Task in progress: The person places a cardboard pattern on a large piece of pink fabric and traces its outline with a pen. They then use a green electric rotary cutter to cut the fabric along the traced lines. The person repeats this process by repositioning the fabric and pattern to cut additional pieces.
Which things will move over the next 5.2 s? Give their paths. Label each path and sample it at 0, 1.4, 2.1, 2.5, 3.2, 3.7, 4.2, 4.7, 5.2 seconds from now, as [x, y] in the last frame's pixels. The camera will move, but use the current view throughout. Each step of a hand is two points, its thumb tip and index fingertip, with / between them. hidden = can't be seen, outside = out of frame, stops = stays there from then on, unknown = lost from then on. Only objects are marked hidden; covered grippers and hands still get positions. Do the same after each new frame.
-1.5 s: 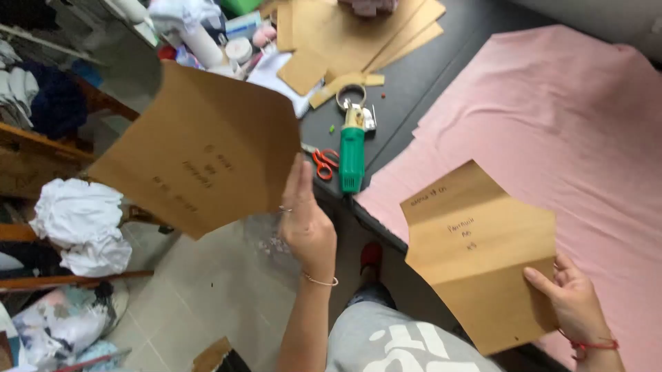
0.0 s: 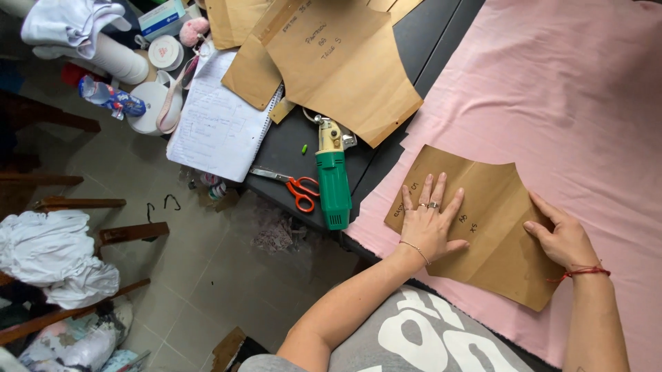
brown cardboard pattern marked Talle S: [341, 62] [341, 62] [341, 62] [341, 62] [341, 62] [341, 62] [341, 62] [341, 62] [275, 55]
left hand: [467, 246]/[462, 189] [472, 247]/[468, 192] [458, 259]/[467, 246] [434, 286]/[427, 276] [438, 266]/[446, 257] [467, 261]/[466, 209] [463, 260]/[463, 210] [372, 168]/[372, 158] [249, 86]/[261, 93]
right hand: [529, 226]/[531, 193] [495, 229]/[518, 206] [494, 231]/[518, 207] [494, 229]/[516, 205] [493, 230]/[516, 205] [493, 230]/[517, 206] [491, 234]/[514, 210] stops

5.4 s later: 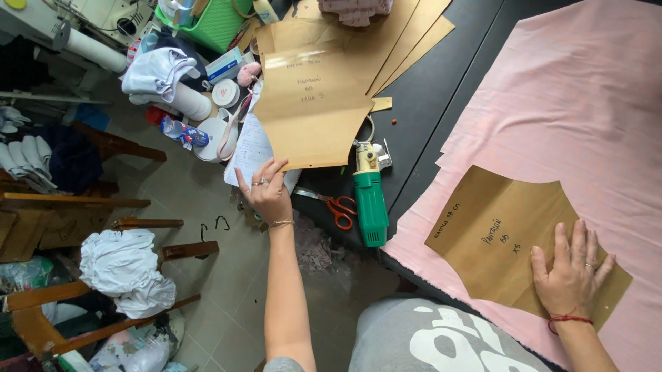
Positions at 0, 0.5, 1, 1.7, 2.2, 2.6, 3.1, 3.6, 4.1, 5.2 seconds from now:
brown cardboard pattern marked Talle S: [312, 105] [297, 92] [318, 77] [314, 57] [300, 39] [321, 73] stops
green electric rotary cutter: [369, 197] [369, 197] [369, 197] [369, 197] [369, 197] [369, 197] [369, 197] [369, 197] [369, 197] [380, 182]
narrow curved cardboard strip: [329, 136] [329, 136] [341, 122] [353, 108] [326, 71] [348, 132] stops
small rounded cardboard pattern piece: hidden hidden hidden [293, 122] [275, 99] [291, 117] stops
left hand: [274, 167]/[288, 172] [276, 164]/[252, 144] [328, 128]/[305, 129] [341, 115]/[328, 95] [315, 56]/[306, 55] [458, 177]/[473, 171] [548, 273]/[566, 242] [554, 274]/[574, 243] [558, 268]/[570, 237] [503, 257]/[492, 209]
right hand: [536, 253]/[560, 228] [536, 252]/[560, 227] [535, 252]/[560, 226] [539, 251]/[564, 226] [535, 248]/[558, 222] [546, 245]/[569, 221] outside outside [551, 116]/[583, 85] [373, 206]/[392, 163]

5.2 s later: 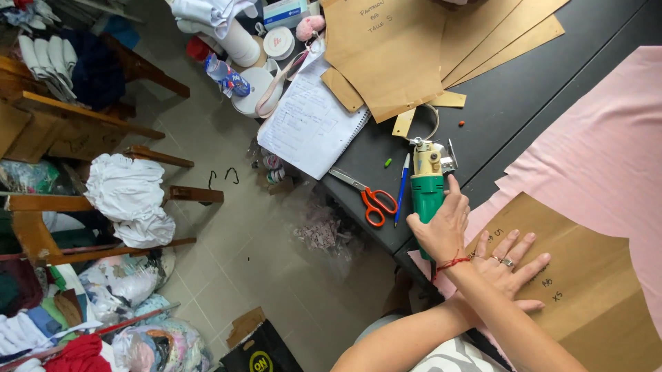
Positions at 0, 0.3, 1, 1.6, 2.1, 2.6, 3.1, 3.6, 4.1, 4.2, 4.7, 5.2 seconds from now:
blue pen with white cap: [401, 189] [401, 189] [452, 171] [496, 244] [542, 203] [577, 216] outside outside outside outside outside outside
left hand: [541, 307]/[547, 256] [535, 305]/[543, 257] [538, 304]/[538, 258] [534, 297]/[518, 281] [537, 310]/[538, 258] [546, 327]/[559, 271] [555, 331]/[568, 270] [587, 334]/[624, 287] [606, 345]/[628, 289] [607, 347]/[635, 305] outside [566, 361]/[610, 346]
right hand: [416, 216]/[451, 176] [399, 207]/[410, 204] [440, 190]/[444, 187] [476, 250]/[475, 246] [519, 209]/[518, 206] [556, 206]/[558, 204] [651, 244]/[655, 244] outside outside outside outside outside

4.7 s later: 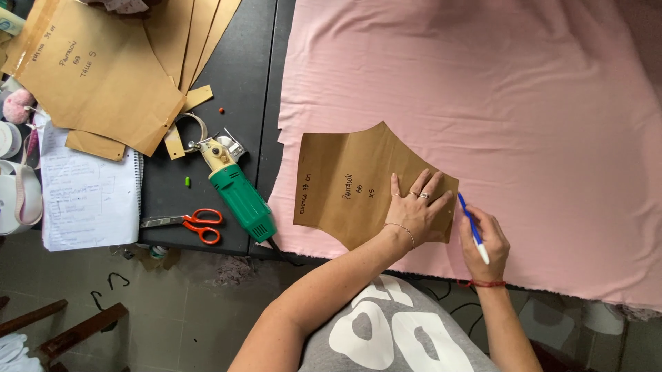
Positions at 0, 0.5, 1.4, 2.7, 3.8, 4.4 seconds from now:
brown cardboard pattern marked XS: [372, 186] [372, 186] [372, 186] [372, 186] [68, 143] [75, 154]
blue pen with white cap: [474, 227] [478, 246] [457, 233] [370, 252] [387, 229] [381, 222]
roll of masking tape: [188, 131] [188, 131] [188, 131] [188, 131] [188, 131] [170, 122]
left hand: [439, 239]/[451, 194] [403, 235]/[412, 205] [370, 243]/[377, 218] [296, 201]/[307, 206] [82, 194]/[12, 215] [167, 143]/[160, 141]
right hand: [466, 217]/[466, 209] [450, 238]/[448, 222] [434, 247]/[431, 240] [353, 253]/[344, 253] [368, 221]/[360, 219] [360, 215]/[351, 200]

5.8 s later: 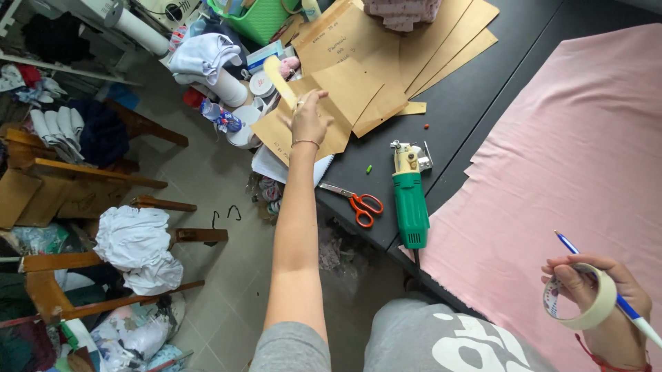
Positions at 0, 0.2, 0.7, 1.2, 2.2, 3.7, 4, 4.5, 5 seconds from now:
blue pen with white cap: [610, 290] [599, 287] outside outside outside outside [607, 360] [602, 343] [485, 226]
roll of masking tape: [579, 296] [564, 277] [576, 301] [574, 322] [579, 326] [545, 276] [529, 272] [418, 198] [378, 206]
narrow curved cardboard strip: [280, 82] [265, 81] stops
left hand: [331, 120]/[327, 97] [453, 183]/[453, 166] [589, 310]/[556, 309] [584, 327]/[566, 330] [588, 330]/[570, 334] [567, 285]/[544, 298] [557, 273]/[555, 276] [428, 199]/[430, 193] [390, 216]/[382, 199]
right hand: [559, 270]/[568, 261] [558, 263]/[565, 252] [660, 304]/[653, 290] [641, 315]/[650, 342] [646, 308]/[653, 345] [583, 293]/[589, 290] [575, 287]/[575, 291] [555, 271]/[555, 271] [480, 234]/[496, 211]

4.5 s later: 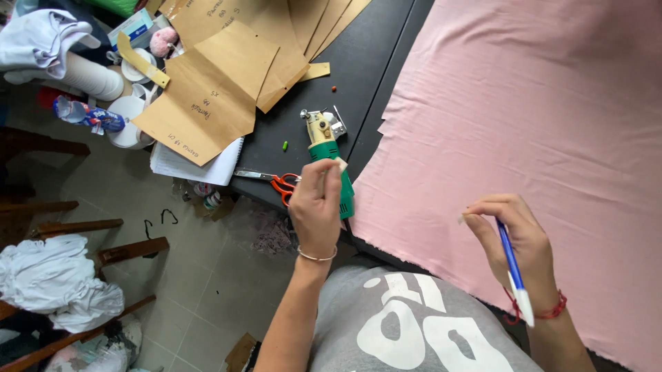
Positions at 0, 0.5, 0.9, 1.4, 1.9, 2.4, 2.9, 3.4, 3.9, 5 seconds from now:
green electric rotary cutter: [328, 157] [328, 157] [328, 157] [328, 157] [327, 160] [424, 203] outside outside [528, 368] [559, 287]
blue pen with white cap: [514, 269] [412, 177] [383, 141] [389, 98] [340, 94] stops
roll of masking tape: [333, 168] [297, 185] [289, 181] [282, 162] stops
left hand: [335, 171]/[337, 164] [305, 196]/[293, 180] [298, 193]/[290, 178] [286, 175]/[287, 158] [290, 181]/[298, 167] [336, 199]/[346, 193] [448, 238]/[447, 198] [514, 298]/[506, 292] [520, 287]/[512, 287] [499, 285]/[501, 293]
right hand: [467, 216]/[467, 216] [406, 188]/[417, 162] [393, 125]/[398, 121] [411, 74]/[415, 77] [313, 174]/[338, 138] [416, 213]/[424, 184] outside/[552, 357] outside/[531, 369] [510, 350]/[513, 358] [540, 272]/[541, 278]

